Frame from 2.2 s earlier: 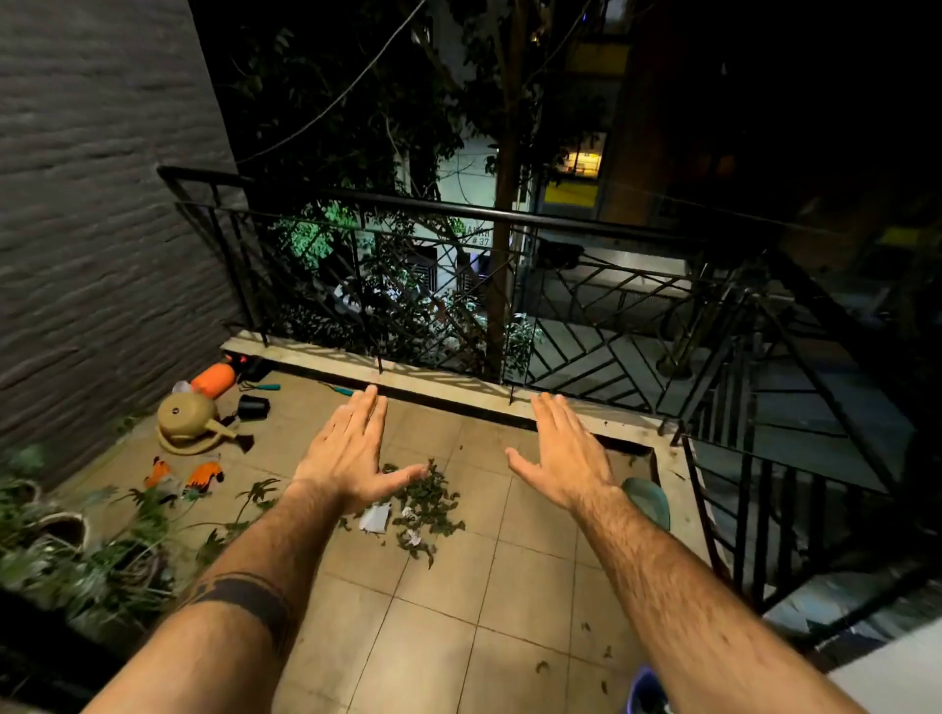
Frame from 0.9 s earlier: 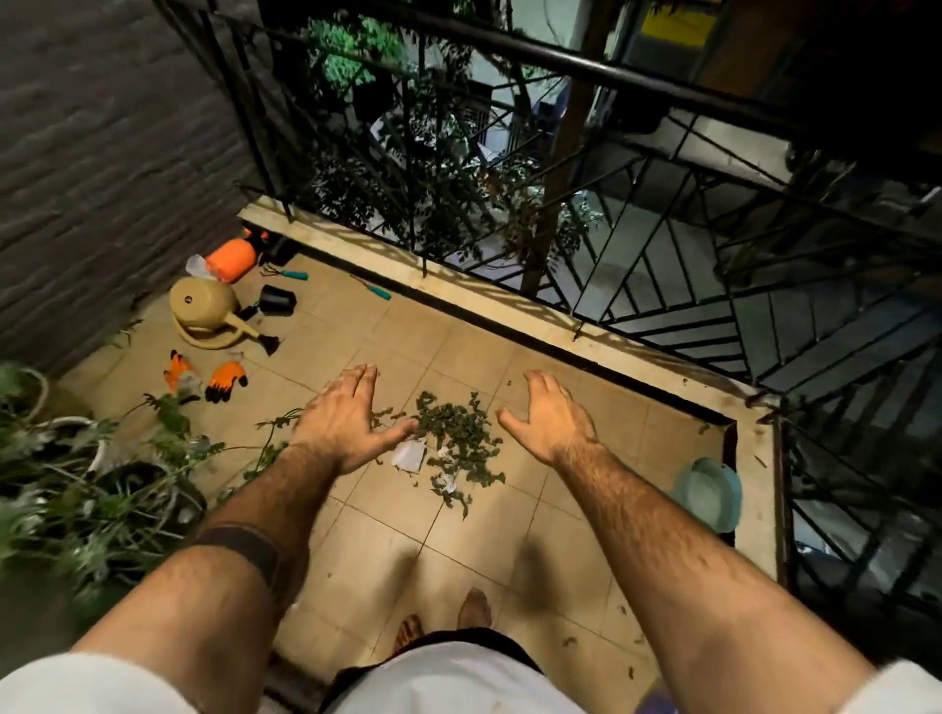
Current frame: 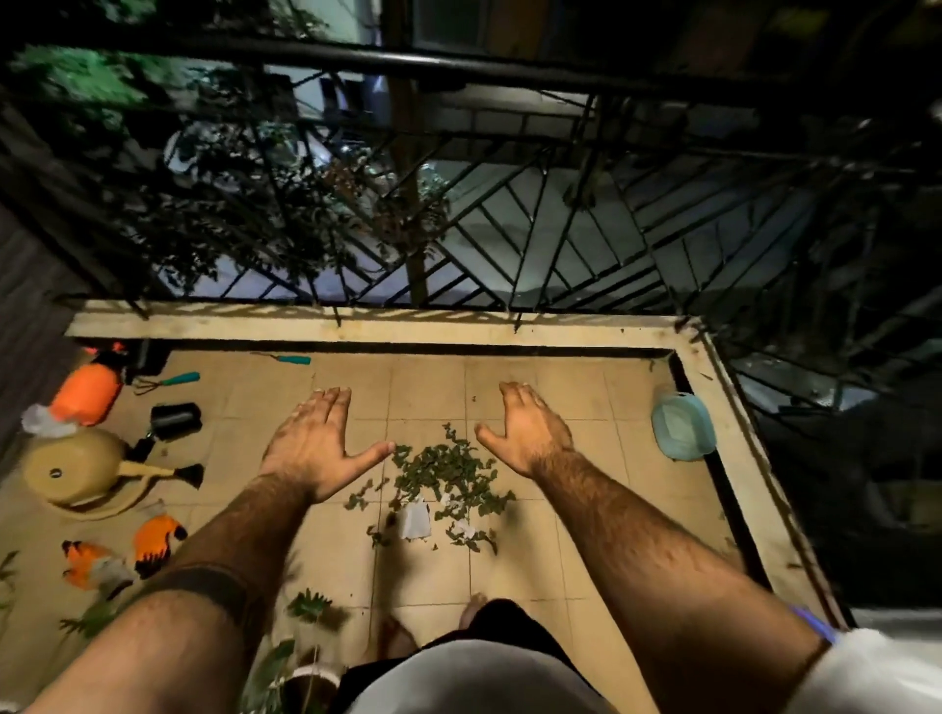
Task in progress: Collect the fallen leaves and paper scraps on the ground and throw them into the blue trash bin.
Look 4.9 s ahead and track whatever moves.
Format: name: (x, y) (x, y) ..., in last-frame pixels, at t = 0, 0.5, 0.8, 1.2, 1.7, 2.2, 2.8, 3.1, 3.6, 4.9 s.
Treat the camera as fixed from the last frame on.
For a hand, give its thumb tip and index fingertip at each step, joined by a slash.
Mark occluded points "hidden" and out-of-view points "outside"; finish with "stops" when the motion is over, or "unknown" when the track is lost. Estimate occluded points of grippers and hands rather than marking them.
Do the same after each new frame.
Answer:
left hand: (390, 440)/(339, 386) (425, 403)/(390, 338) (418, 369)/(401, 308) (347, 317)/(369, 271) (332, 320)/(391, 279) (318, 289)/(389, 261) (336, 315)/(408, 289) (388, 350)/(447, 319) (426, 435)/(468, 412) (428, 484)/(462, 476)
right hand: (477, 420)/(507, 376) (509, 398)/(550, 362) (509, 384)/(557, 360) (441, 364)/(499, 369) (402, 398)/(467, 420) (372, 373)/(429, 406) (372, 375)/(427, 408) (413, 403)/(463, 436) (444, 478)/(475, 496) (440, 511)/(454, 521)

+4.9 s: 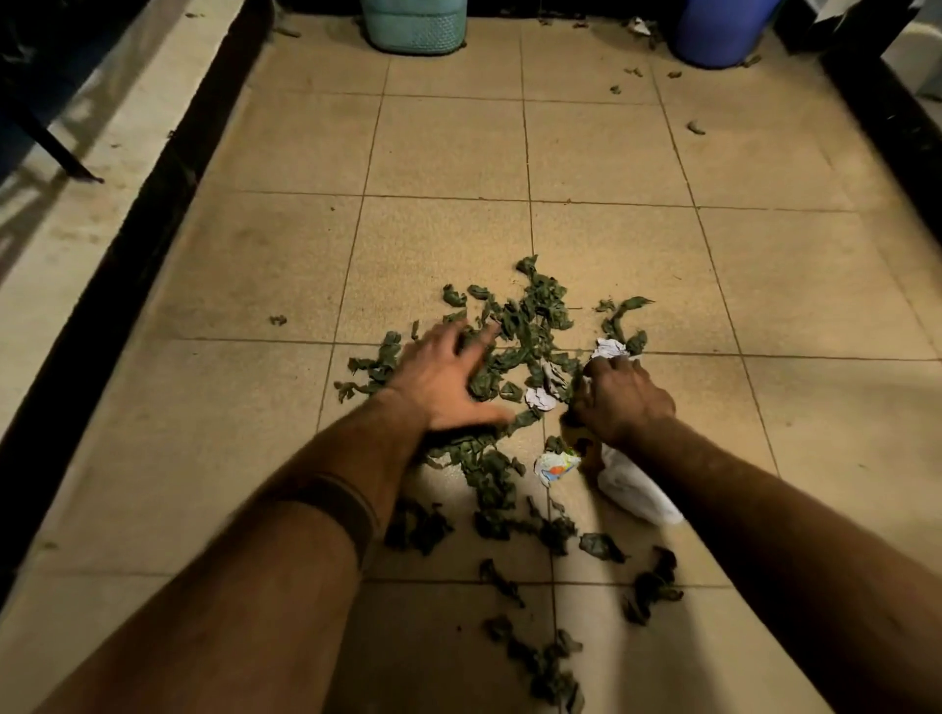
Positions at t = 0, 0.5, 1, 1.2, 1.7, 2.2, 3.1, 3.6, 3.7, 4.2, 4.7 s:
bunch of dry green leaves: (471, 442) (453, 435) (440, 437) (447, 446) (443, 428) (477, 441) (480, 440) (502, 448) (505, 455) (488, 407) (490, 391)
white paper scraps bunch: (637, 487) (637, 487) (637, 487) (637, 487) (637, 487) (576, 462) (607, 512) (544, 483) (544, 498) (593, 417) (609, 359)
scattered dry green leaves: (515, 589) (515, 589) (530, 605) (530, 614) (525, 607) stops
left hand: (513, 428)/(490, 343) (447, 439)/(473, 407) (475, 493)/(419, 408) (478, 572)/(475, 441) (470, 509)/(470, 475) (504, 445)/(444, 386) (480, 426)/(437, 378) (469, 482)/(490, 432) (464, 478)/(486, 453) (455, 394)/(483, 365) (467, 365)/(491, 340)
right hand: (572, 406)/(589, 375) (533, 635)/(507, 601) (502, 542)/(475, 502) (543, 677)/(535, 653) (607, 518)/(611, 491) (561, 445)/(610, 406) (555, 435)/(571, 400) (561, 512)/(558, 450) (561, 510)/(555, 464) (614, 425)/(600, 394) (621, 365)/(610, 338)

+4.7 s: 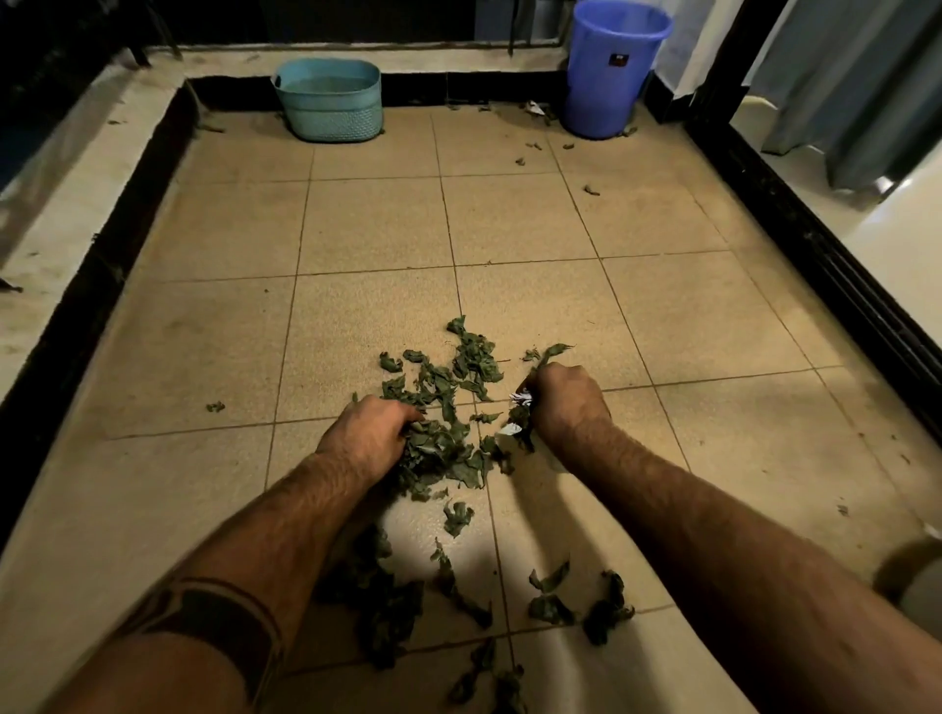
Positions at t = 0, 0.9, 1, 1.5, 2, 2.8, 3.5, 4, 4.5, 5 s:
bunch of dry green leaves: (427, 453) hidden hidden hidden hidden hidden outside outside outside outside
white paper scraps bunch: (521, 415) hidden hidden hidden hidden hidden hidden outside outside outside

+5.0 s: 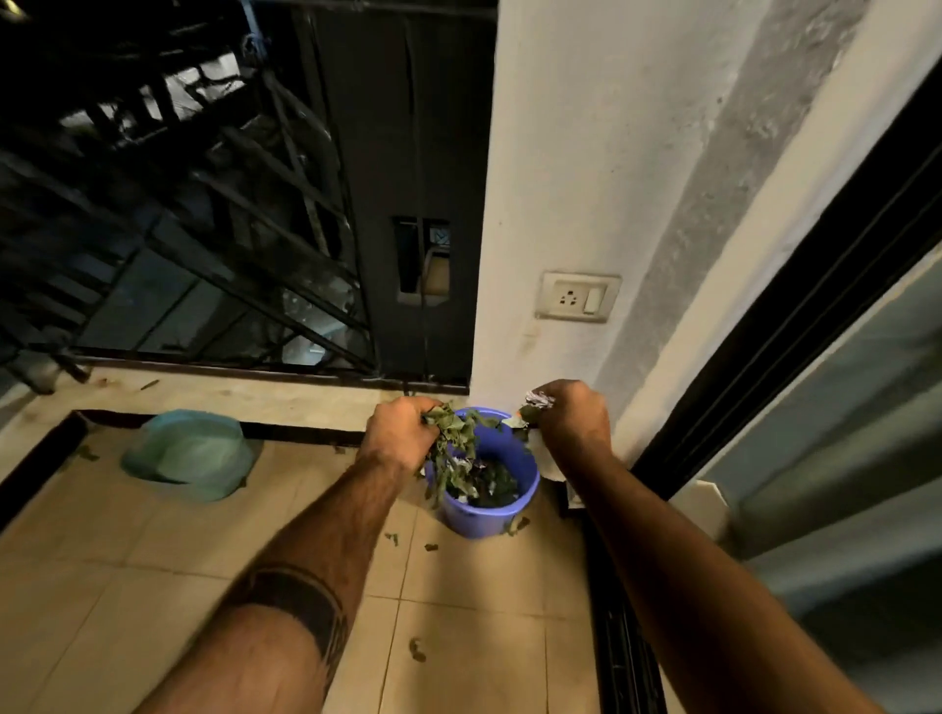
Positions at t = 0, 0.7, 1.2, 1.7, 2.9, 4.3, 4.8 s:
bunch of dry green leaves: (453, 449) (466, 478) (466, 478) (466, 478) (466, 478) hidden hidden
white paper scraps bunch: (537, 423) (495, 487) (489, 490) (489, 490) (489, 490) hidden hidden
left hand: (431, 428)/(443, 410) (474, 462)/(465, 426) (484, 431)/(461, 384) (461, 310)/(408, 243) unknown
right hand: (523, 414)/(530, 406) (505, 466)/(509, 436) (491, 433)/(506, 402) (506, 273)/(544, 243) unknown

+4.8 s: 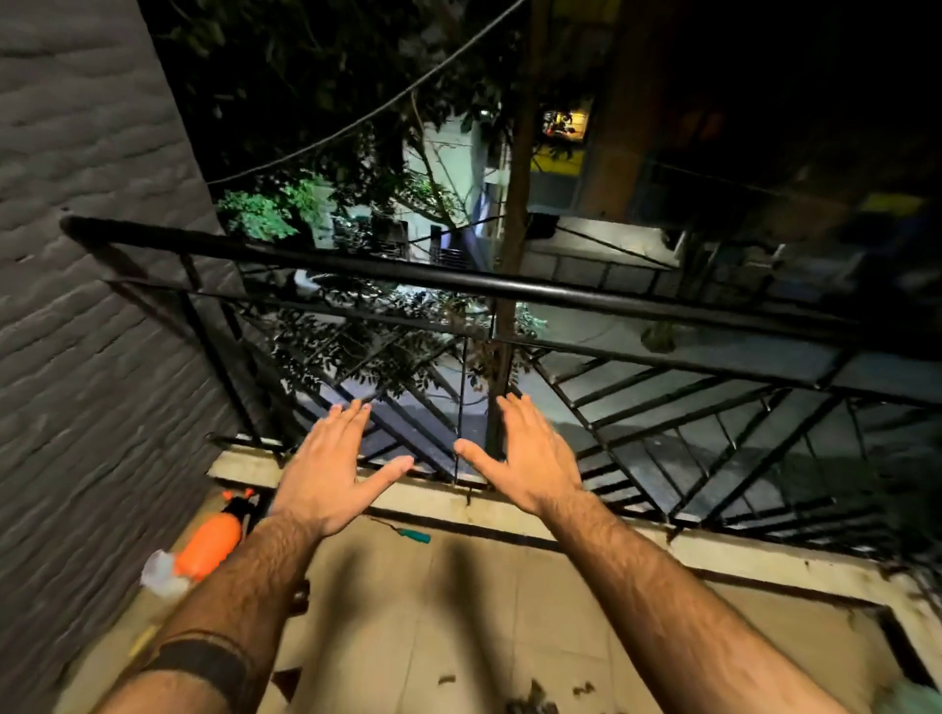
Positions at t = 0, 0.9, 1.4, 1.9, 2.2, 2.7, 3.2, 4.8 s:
scattered dry green leaves: (530, 701) (530, 701) (530, 701) (530, 701) (530, 701) (530, 701) (530, 701) outside
left hand: (405, 459)/(362, 404) (543, 409)/(547, 356) (591, 474)/(648, 432) (652, 577)/(720, 518) (682, 598)/(760, 547) (713, 555)/(796, 531) (733, 644)/(800, 592) outside
right hand: (459, 440)/(502, 395) (590, 420)/(661, 408) (636, 500)/(741, 555) (708, 661)/outside (739, 713)/outside (768, 644)/outside outside outside

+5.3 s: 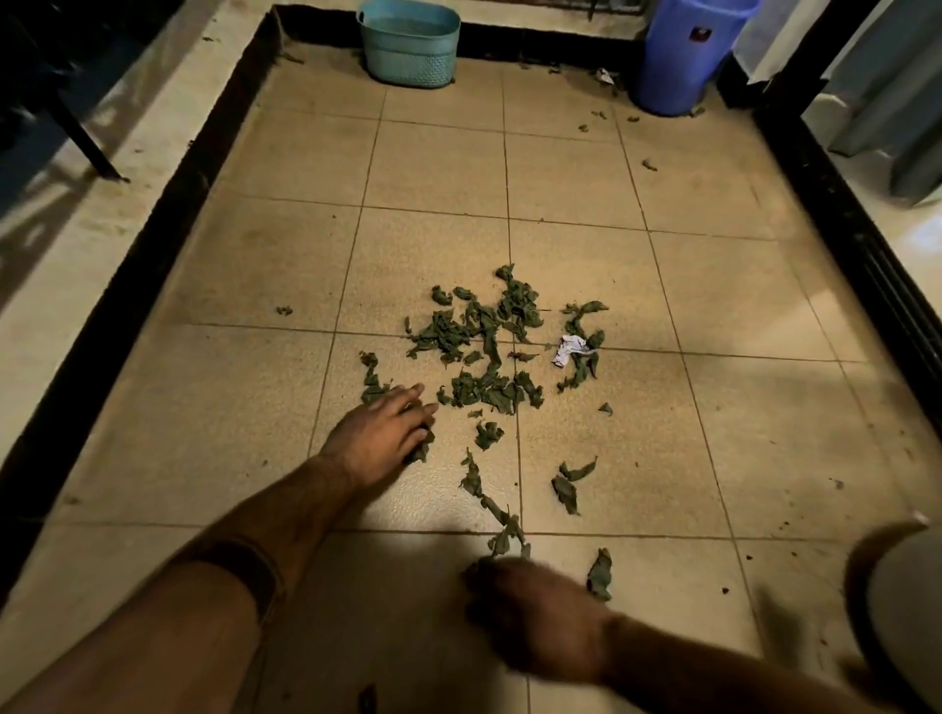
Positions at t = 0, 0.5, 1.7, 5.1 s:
scattered dry green leaves: (471, 486) (458, 437) (485, 429) (455, 404)
left hand: (421, 426)/(432, 395) (403, 426)/(374, 379) (474, 581)/(508, 545) (393, 408)/(366, 384)

